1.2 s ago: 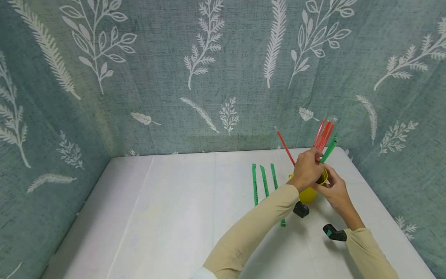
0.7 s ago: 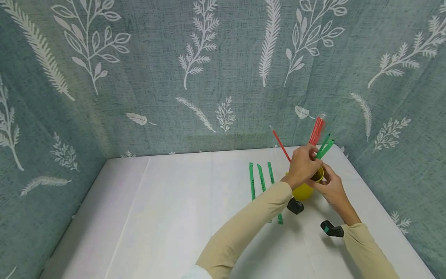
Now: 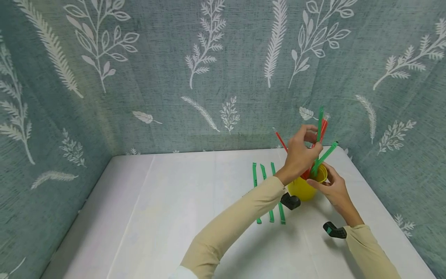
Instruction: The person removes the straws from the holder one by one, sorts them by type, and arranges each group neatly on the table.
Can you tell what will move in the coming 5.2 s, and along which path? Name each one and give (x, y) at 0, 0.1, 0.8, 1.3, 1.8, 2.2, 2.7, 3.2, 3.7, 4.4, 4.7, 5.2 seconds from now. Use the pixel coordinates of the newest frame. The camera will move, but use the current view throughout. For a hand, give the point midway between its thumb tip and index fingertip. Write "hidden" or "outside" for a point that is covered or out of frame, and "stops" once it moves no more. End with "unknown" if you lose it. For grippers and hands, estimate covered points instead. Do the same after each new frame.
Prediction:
green wrapped straw: (318, 145) (319, 140) (313, 132) (294, 134) (272, 145) (255, 155) (249, 162) (246, 170) (247, 178) (247, 187) stops
left hand: (312, 136) (312, 134) (304, 125) (285, 127) (263, 136) (247, 144) (241, 150) (239, 157) (240, 165) (241, 173) stops

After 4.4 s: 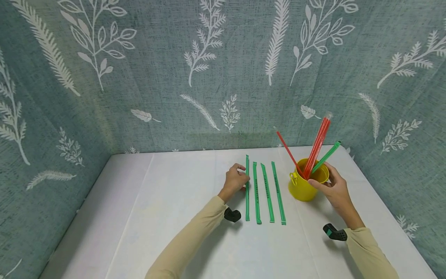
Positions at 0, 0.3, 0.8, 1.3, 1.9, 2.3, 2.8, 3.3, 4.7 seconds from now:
left hand: (241, 173) (242, 174) (242, 176) (251, 172) (286, 172) (300, 166) (310, 157) (318, 154) (323, 163)

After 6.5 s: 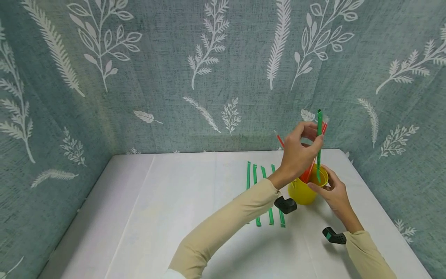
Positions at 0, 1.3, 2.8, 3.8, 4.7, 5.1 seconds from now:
green wrapped straw: (319, 147) (301, 151) (265, 165) (244, 168) (231, 178) (229, 184)
left hand: (313, 132) (289, 133) (260, 144) (243, 147) (232, 157) (230, 162)

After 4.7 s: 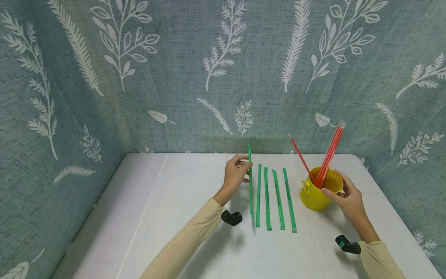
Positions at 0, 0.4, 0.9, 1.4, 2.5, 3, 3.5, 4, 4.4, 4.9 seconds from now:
green wrapped straw: (251, 182) (247, 188) (250, 192) (251, 195) (254, 197) (261, 194) stops
left hand: (245, 159) (243, 164) (242, 170) (243, 175) (244, 171) (254, 161) (266, 153) (285, 149) (296, 155) (297, 154)

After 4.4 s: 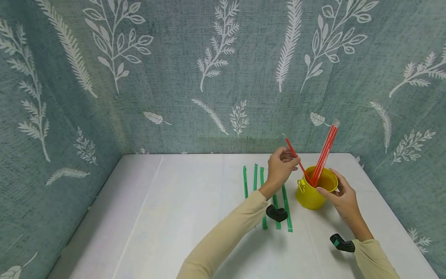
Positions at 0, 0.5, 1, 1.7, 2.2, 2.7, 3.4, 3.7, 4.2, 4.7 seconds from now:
red wrapped straw: (300, 164) (298, 161) (295, 156) (286, 151) (279, 151) (271, 159) (261, 170) (257, 174) (251, 181) (244, 187)
left hand: (290, 154) (291, 153) (285, 144) (272, 135) (265, 135) (257, 140) (245, 148) (240, 150) (233, 156) (229, 161)

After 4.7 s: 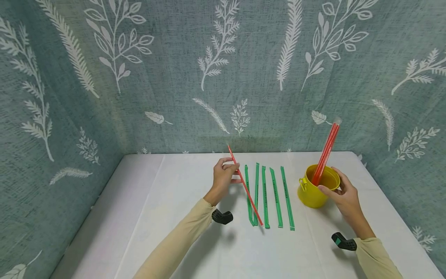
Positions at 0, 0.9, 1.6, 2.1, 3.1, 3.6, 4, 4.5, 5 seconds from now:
red wrapped straw: (245, 185) (239, 196) (241, 197) (243, 192) stops
left hand: (230, 160) (234, 172) (234, 173) (240, 166) (273, 156) (290, 152) (301, 151) (311, 153) (322, 155)

